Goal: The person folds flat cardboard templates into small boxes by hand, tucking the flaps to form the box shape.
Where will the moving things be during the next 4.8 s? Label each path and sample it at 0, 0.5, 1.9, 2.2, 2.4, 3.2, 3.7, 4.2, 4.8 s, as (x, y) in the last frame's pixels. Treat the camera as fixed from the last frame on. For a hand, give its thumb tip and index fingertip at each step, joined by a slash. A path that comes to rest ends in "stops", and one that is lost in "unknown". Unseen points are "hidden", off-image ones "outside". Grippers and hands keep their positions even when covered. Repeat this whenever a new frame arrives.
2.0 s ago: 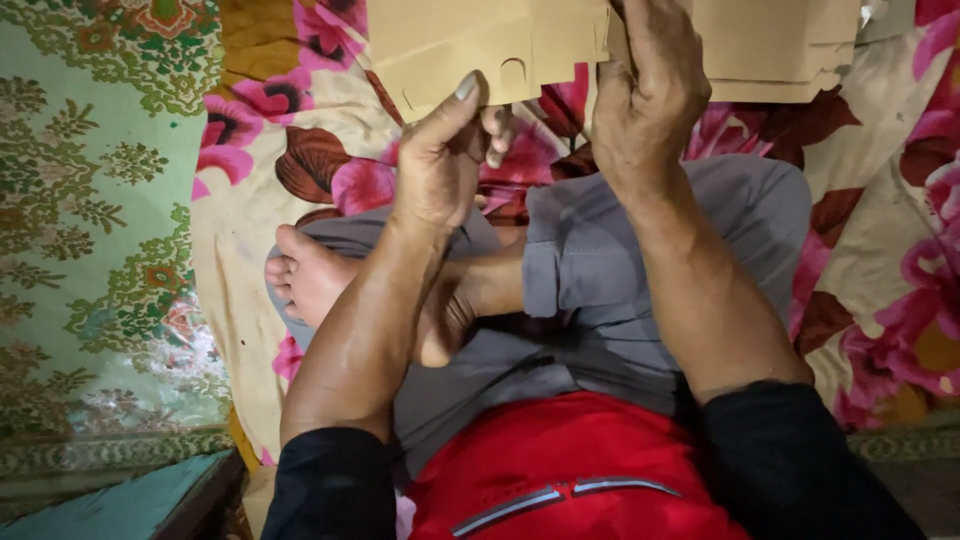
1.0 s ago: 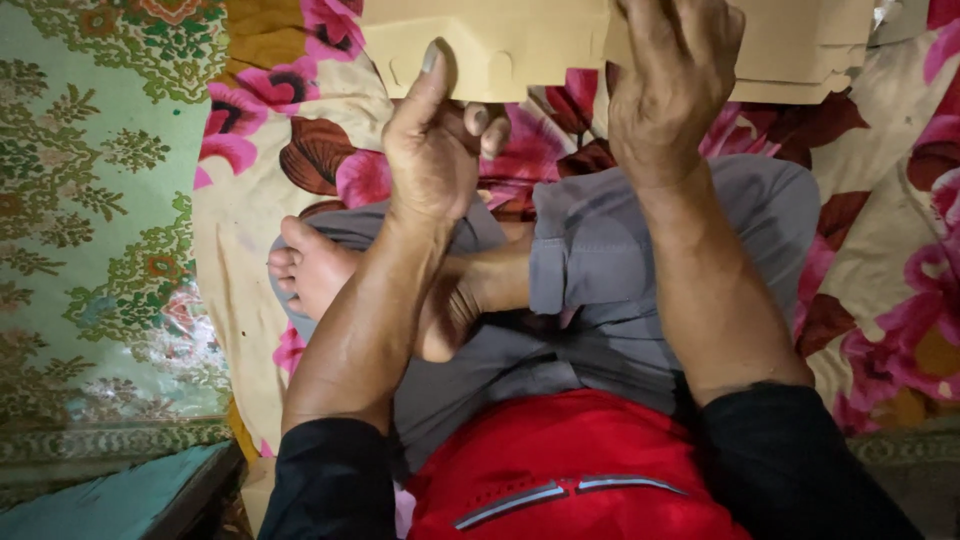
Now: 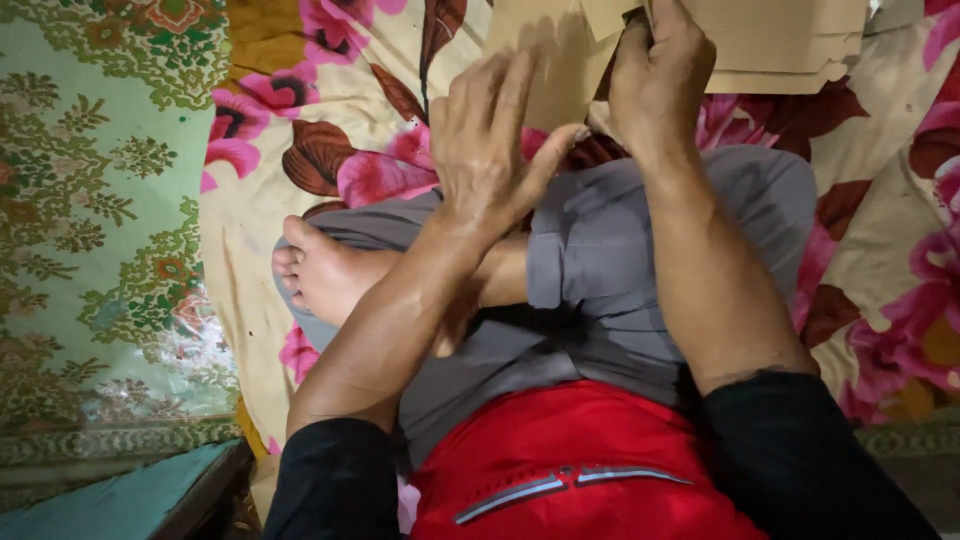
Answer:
brown cardboard box template: (558, 52) (533, 33) (558, 89) (547, 89) (535, 64) (498, 21) (499, 16) (528, 34) (522, 32)
left hand: (580, 124)/(526, 54) (520, 112)/(479, 22) (519, 81)/(524, 52) (509, 87)/(506, 45) (489, 106)/(499, 44) (467, 96)/(429, 18) (464, 102)/(438, 23) (486, 112)/(470, 24) (483, 109)/(473, 31)
right hand: (643, 24)/(636, 31) (586, 31)/(585, 15) unknown

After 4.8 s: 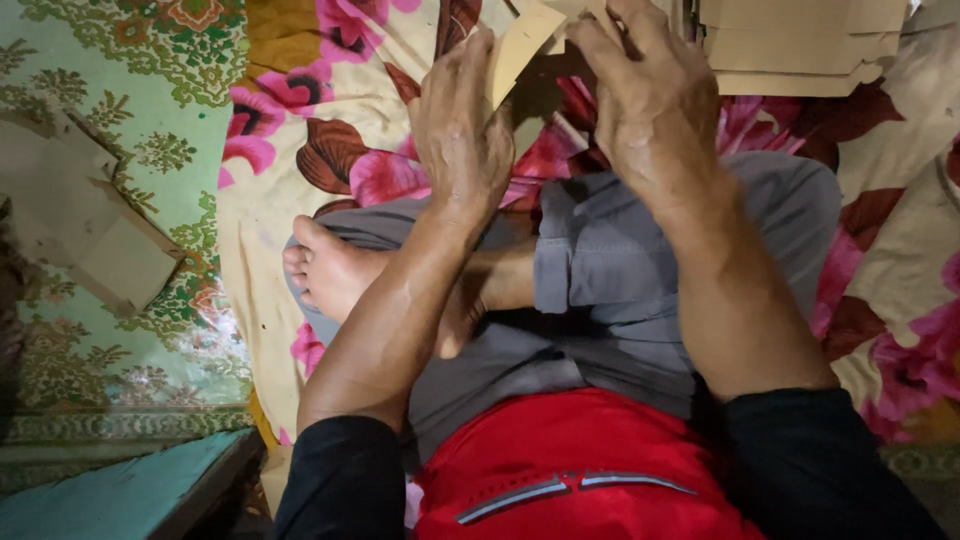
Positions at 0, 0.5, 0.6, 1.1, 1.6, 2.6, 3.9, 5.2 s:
brown cardboard box template: (533, 37) (529, 41) (525, 42) (528, 50) (521, 67) (520, 107) (524, 91) (512, 107)
left hand: (493, 114)/(484, 36) (499, 110)/(473, 29) (513, 103)/(474, 28) (514, 111)/(485, 31) (522, 106)/(484, 42) (489, 94)/(481, 98) (524, 126)/(491, 59) (539, 133)/(482, 70)
right hand: (613, 44)/(575, 20) (590, 69)/outside (600, 79)/outside (612, 72)/outside (600, 87)/(561, 14) (557, 122)/(538, 52) (519, 149)/(545, 169) (528, 102)/(514, 99)

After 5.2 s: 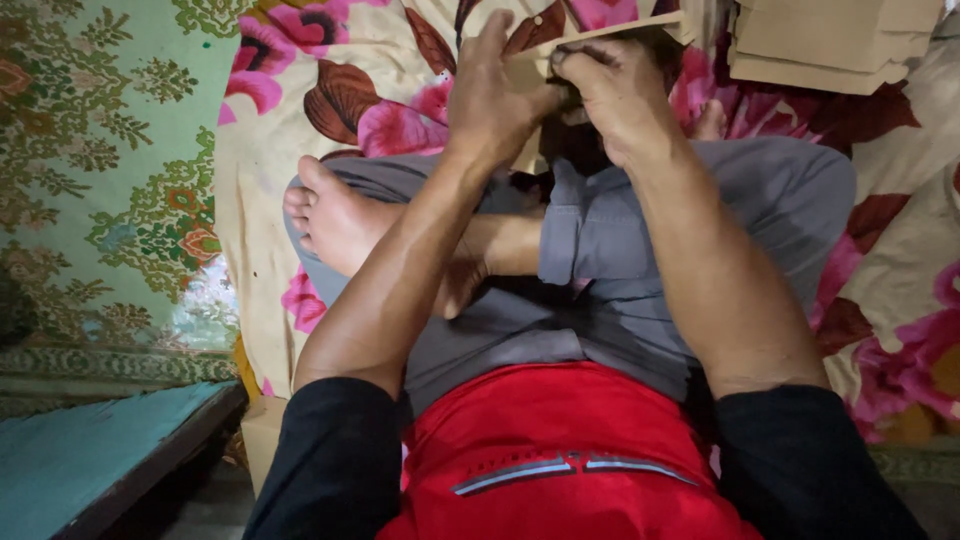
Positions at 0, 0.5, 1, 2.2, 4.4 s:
brown cardboard box template: (540, 63) (530, 84) (519, 73) (528, 85) (561, 102)
left hand: (565, 95)/(513, 20) (545, 148)/(501, 80) (529, 126)/(490, 62) (500, 79)/(492, 54) (512, 72)/(490, 99)
right hand: (558, 59)/(544, 54) (549, 54)/(540, 54) (541, 75)/(527, 71) (567, 54)/(588, 77) (604, 80)/(596, 84)

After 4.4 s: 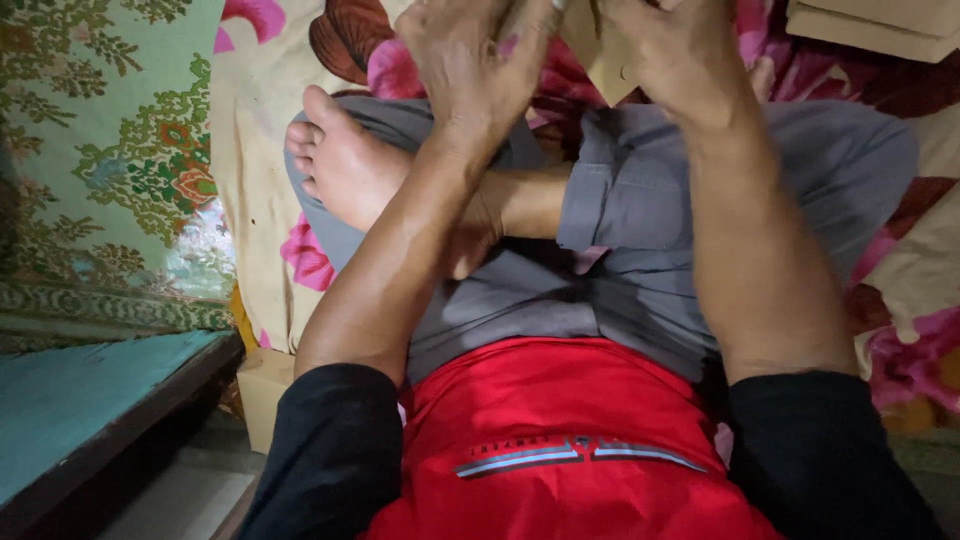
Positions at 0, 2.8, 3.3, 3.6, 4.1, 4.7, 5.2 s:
brown cardboard box template: (597, 42) (584, 64) (603, 60) (595, 47) (594, 52) (579, 52) (586, 45)
left hand: outside/(518, 31) (526, 54)/(531, 42) (530, 48)/(534, 41) (532, 42)/(523, 42) (551, 36)/(528, 57) (553, 32)/(521, 50) (561, 40)/(544, 47)

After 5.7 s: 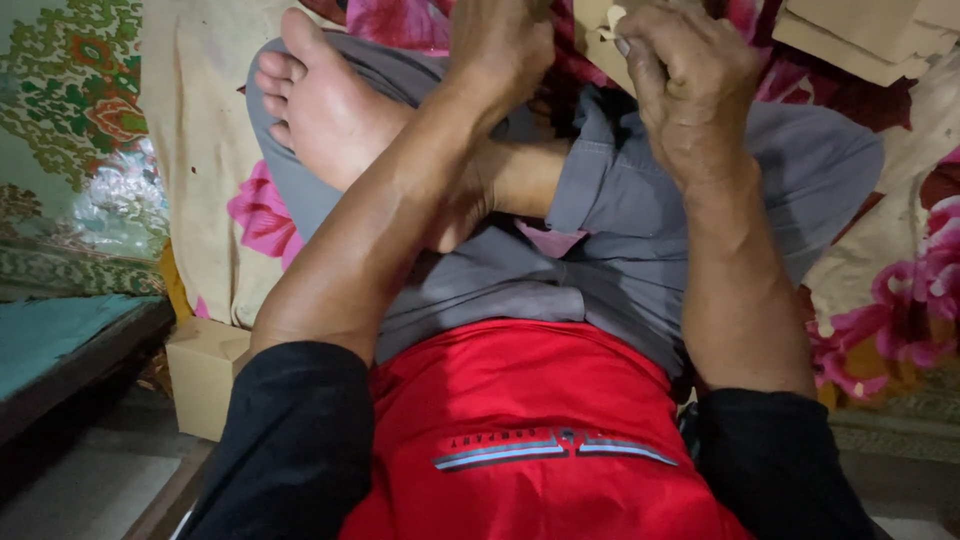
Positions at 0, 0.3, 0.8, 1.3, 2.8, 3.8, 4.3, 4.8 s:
brown cardboard box template: (600, 27) (603, 33) (607, 24) (620, 11) outside outside (638, 37) (645, 50)
left hand: (522, 17)/(532, 15) (544, 22)/(535, 30) (561, 11)/(550, 14) (560, 9)/outside outside outside outside (602, 12)/outside
right hand: (632, 27)/(622, 28) (631, 26)/(620, 35) (637, 22)/(623, 33) (633, 32)/(631, 29) (647, 28)/(644, 24) (680, 19)/outside (655, 26)/outside (656, 16)/(643, 38)

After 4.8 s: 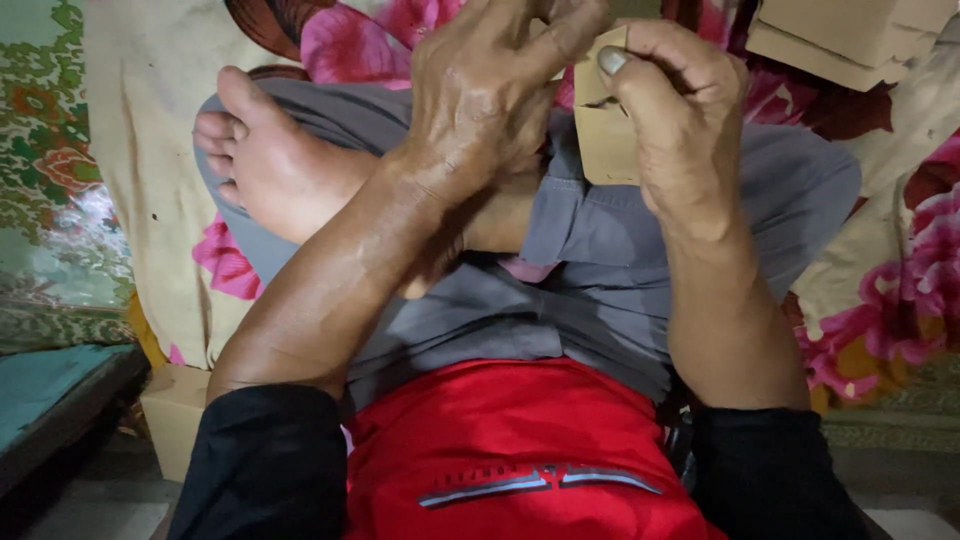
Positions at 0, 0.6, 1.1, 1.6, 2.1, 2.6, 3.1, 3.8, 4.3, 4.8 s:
brown cardboard box template: (600, 98) (602, 102) (586, 103) (580, 101) (584, 96) (590, 91) (581, 47) (570, 67) (572, 80) (593, 70)
left hand: (553, 59)/(604, 6) (550, 64)/(604, 17) (558, 46)/(546, 86) (571, 37)/(569, 49) (560, 32)/(516, 60) (539, 21)/(501, 67) (555, 41)/(574, 41) (548, 70)/(549, 62) (548, 74)/(552, 59) (546, 74)/(548, 69)
right hand: (609, 62)/(598, 85) (613, 58)/(617, 69) (586, 62)/(578, 64) (592, 60)/(581, 56) (595, 54)/(574, 40) (586, 19)/(630, 79) (594, 8)/outside (580, 64)/(559, 42) (585, 64)/(574, 75) (656, 104)/(650, 63)

